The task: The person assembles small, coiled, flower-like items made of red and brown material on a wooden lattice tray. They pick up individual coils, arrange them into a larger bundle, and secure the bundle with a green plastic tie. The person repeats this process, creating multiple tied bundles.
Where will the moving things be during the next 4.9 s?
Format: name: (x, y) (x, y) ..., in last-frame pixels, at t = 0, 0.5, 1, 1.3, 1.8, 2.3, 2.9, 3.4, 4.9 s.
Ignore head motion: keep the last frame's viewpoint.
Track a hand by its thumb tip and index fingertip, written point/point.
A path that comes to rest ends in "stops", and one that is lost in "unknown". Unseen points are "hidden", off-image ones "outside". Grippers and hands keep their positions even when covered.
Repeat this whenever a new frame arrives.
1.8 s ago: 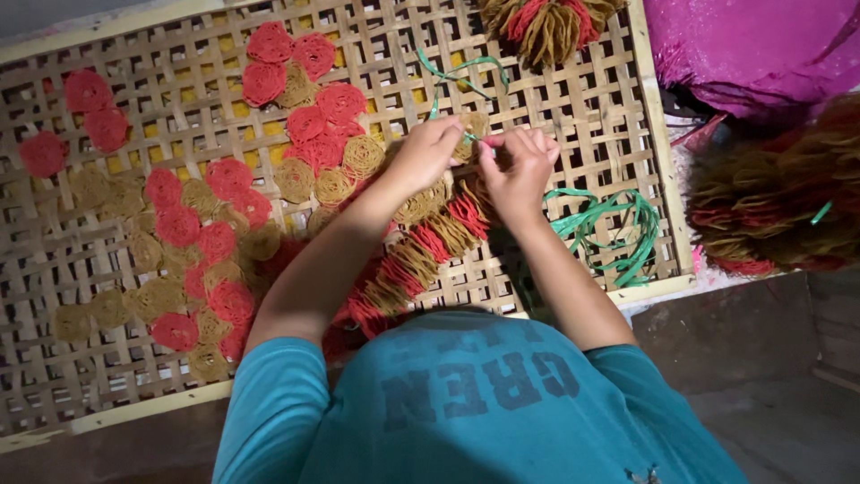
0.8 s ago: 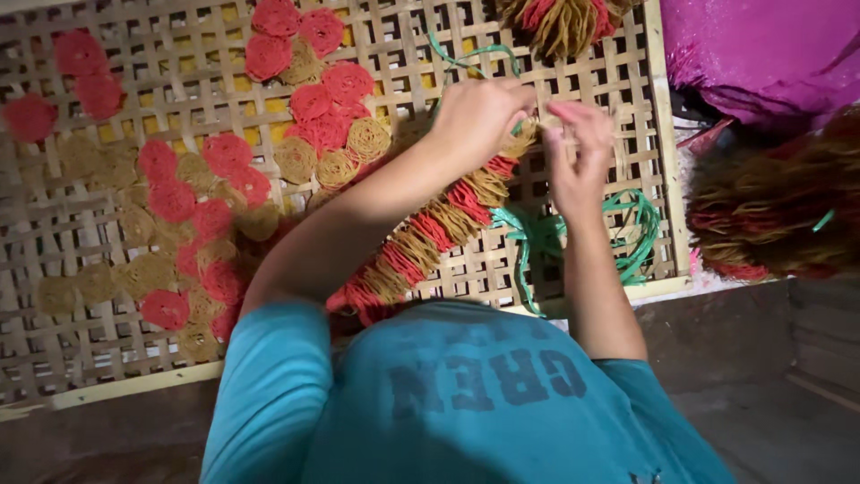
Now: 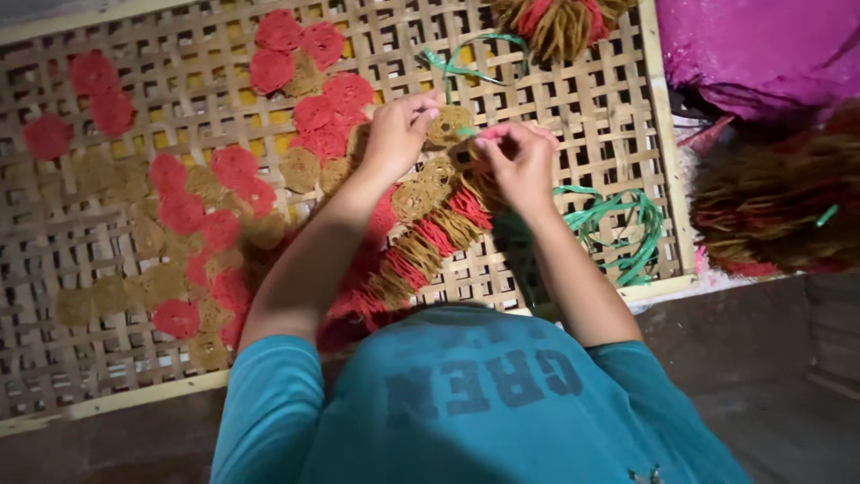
bundle of red and brown coils on a green tie: (427, 245) (427, 246) (425, 247) (428, 237) (438, 229) (425, 245) (430, 243) stops
small brown coil: (450, 128) (463, 140) (483, 134) (489, 146) hidden hidden hidden hidden hidden
small brown coil: hidden hidden hidden hidden hidden (459, 117) (479, 132) (479, 136) (476, 122)
left hand: (436, 109)/(443, 104) (464, 127)/(469, 119) (469, 137)/(478, 126) (480, 124)/(484, 125) (408, 212)/(402, 187) (451, 116)/(447, 104) (457, 128)/(482, 117) (469, 136)/(479, 126) (466, 134)/(476, 113)
right hand: (478, 141)/(482, 139) (473, 138)/(482, 136) (485, 136)/(499, 114) (527, 147)/(510, 124) (513, 141)/(517, 135) (477, 140)/(482, 136) (482, 132)/(488, 130) (484, 136)/(490, 133) (483, 126)/(487, 130)

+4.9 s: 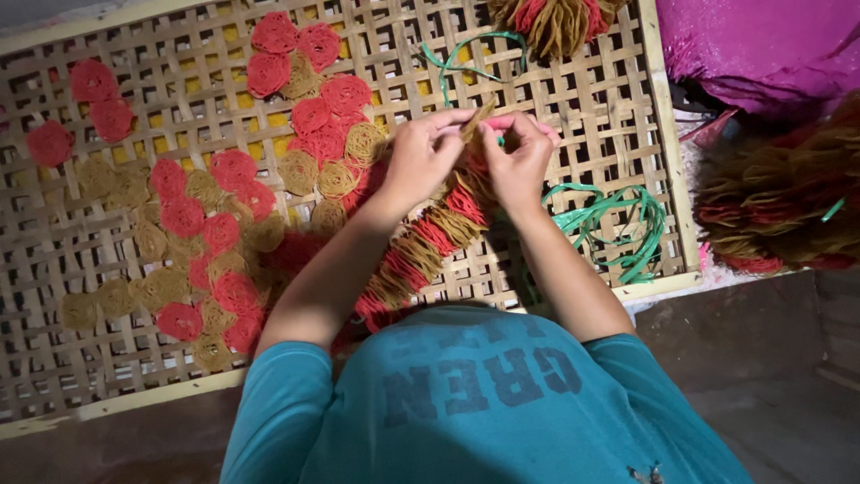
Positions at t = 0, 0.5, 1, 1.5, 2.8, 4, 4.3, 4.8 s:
bundle of red and brown coils on a green tie: (433, 237) (435, 232) (436, 222) (424, 212) (434, 202) (429, 233) (415, 242) (415, 240)
small brown coil: (476, 121) (494, 133) hidden hidden hidden hidden hidden hidden
left hand: (465, 133)/(476, 112) (491, 106)/(495, 98) (335, 158)/(330, 126) (324, 319)/(311, 306) (379, 189)/(385, 184) (427, 201)/(433, 199) (423, 197)/(428, 191) (417, 210)/(419, 204)
right hand: (483, 125)/(487, 129) (537, 110)/(544, 87) (528, 127)/(522, 125) (532, 109)/(540, 107) (501, 147)/(505, 139) (439, 220)/(434, 202) (435, 217)/(431, 201) (439, 211)/(432, 191)

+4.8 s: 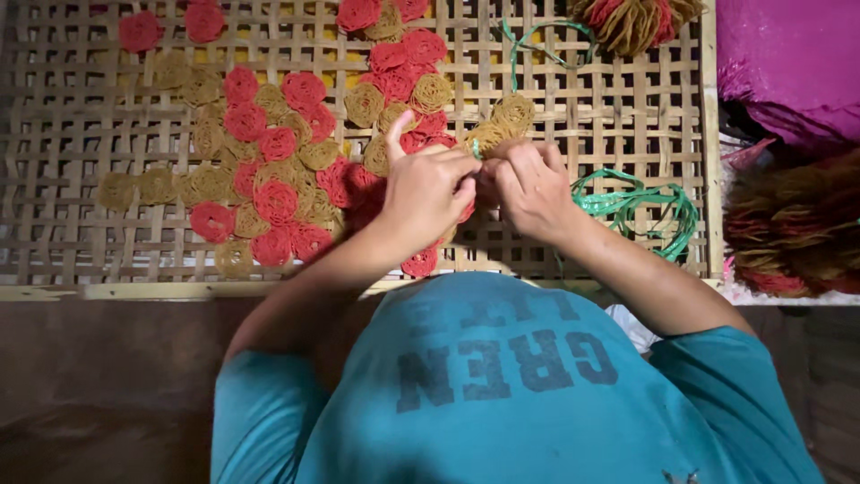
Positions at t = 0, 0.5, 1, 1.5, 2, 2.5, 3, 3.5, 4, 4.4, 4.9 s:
bundle of red and brown coils on a green tie: (464, 208) (474, 197) (468, 191) (445, 189) (439, 190) (433, 188) (438, 192) (460, 186) (468, 190) (465, 193) (461, 205)
left hand: (472, 179)/(475, 173) (469, 170)/(470, 167) (450, 149)/(460, 146) (452, 163)/(448, 151) (443, 153)/(436, 140) (416, 167)/(402, 158) (412, 181)/(393, 166) (449, 200)/(451, 201) (462, 173)/(466, 161) (462, 176)/(465, 174) (469, 176)/(472, 167)
right hand: (491, 186)/(490, 163) (498, 167)/(495, 155) (483, 158)/(469, 124) (479, 175)/(463, 137) (452, 174)/(460, 163) (458, 207)/(449, 185) (472, 220)/(477, 210) (491, 185)/(491, 178) (490, 175)/(492, 172) (490, 181)/(484, 163) (489, 183)/(475, 168)

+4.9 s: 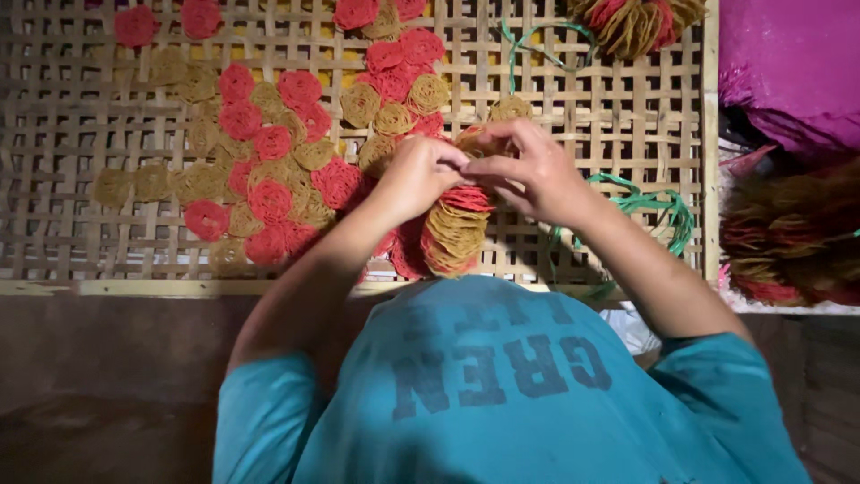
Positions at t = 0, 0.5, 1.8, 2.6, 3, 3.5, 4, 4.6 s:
bundle of red and brown coils on a green tie: (458, 206) (454, 207) (447, 200) (429, 205) (413, 205) (406, 205) (411, 208) (399, 205)
left hand: (467, 177)/(471, 167) (466, 190)/(462, 181) (452, 171)/(454, 155) (426, 181)/(439, 174) (406, 176)/(414, 176) (398, 178)/(398, 180) (404, 185)/(406, 190) (396, 184)/(398, 182)
right hand: (488, 185)/(473, 170) (483, 188)/(480, 170) (464, 173)/(470, 166) (439, 177)/(444, 168) (423, 195)/(424, 184) (417, 187)/(419, 176) (413, 195)/(415, 187) (413, 204)/(415, 191)

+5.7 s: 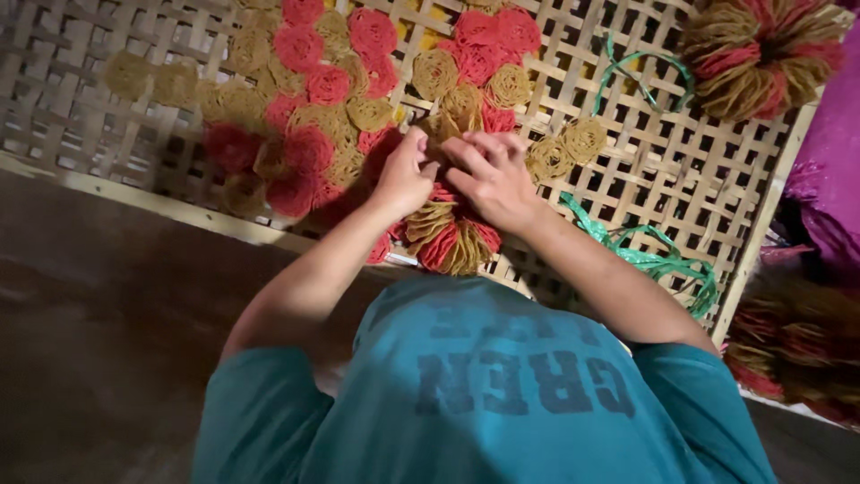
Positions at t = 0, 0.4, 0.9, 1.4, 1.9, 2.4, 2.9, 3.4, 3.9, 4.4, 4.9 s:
bundle of red and brown coils on a green tie: (457, 199) (453, 193) (454, 197) (449, 202) (451, 200) (453, 199) (475, 197) (449, 177) (480, 174) (490, 168) (599, 195)
left hand: (436, 163)/(425, 146) (436, 172)/(428, 157) (434, 170)/(429, 161) (451, 178)/(454, 180) (425, 175)/(437, 171) (436, 175)/(438, 177) (479, 188)/(478, 189) (407, 210)/(372, 170) (463, 168)/(435, 100) (374, 177)/(374, 154) (493, 142)/(565, 174)
right hand: (462, 181)/(453, 172) (478, 195)/(465, 180) (481, 200)/(471, 191) (481, 204)/(471, 193) (465, 199)/(448, 185) (483, 206)/(488, 197) (509, 206)/(529, 185) (483, 182)/(526, 108) (502, 189)/(556, 112) (501, 158)/(487, 98) (767, 157)/(651, 152)

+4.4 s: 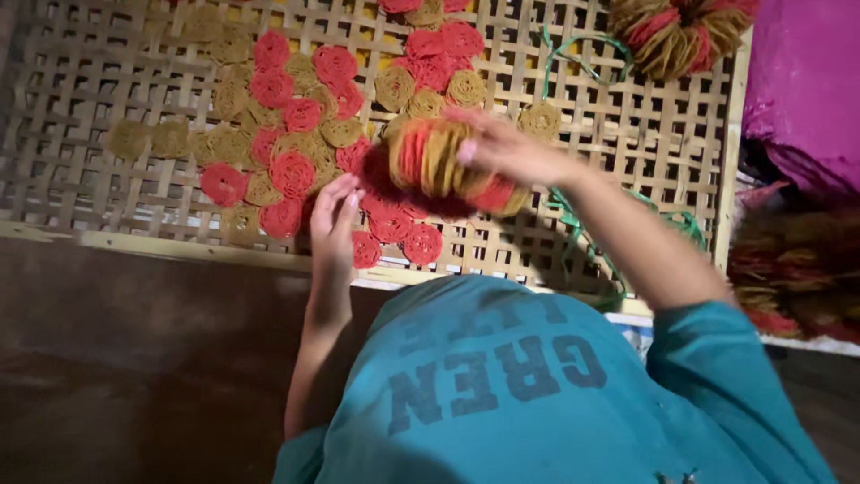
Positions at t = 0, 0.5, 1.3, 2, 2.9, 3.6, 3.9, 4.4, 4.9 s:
bundle of red and brown coils on a green tie: (450, 167) (556, 176) (562, 211) (558, 215) (593, 210) (635, 168) (659, 88) outside outside
left hand: (351, 196)/(349, 175) (452, 145)/(522, 163) (523, 221)/(542, 199) (547, 252)/(551, 208) (538, 102)/(546, 86) (574, 118)/(634, 143) (636, 28)/(678, 47) outside outside
right hand: (455, 154)/(438, 106) (696, 116)/(594, 130) (611, 239)/(601, 231) (607, 209)/(620, 206) (683, 192)/(607, 172) (732, 164)/(659, 160) (728, 142)/(684, 132) (766, 122)/(740, 111) (701, 83)/(810, 2)

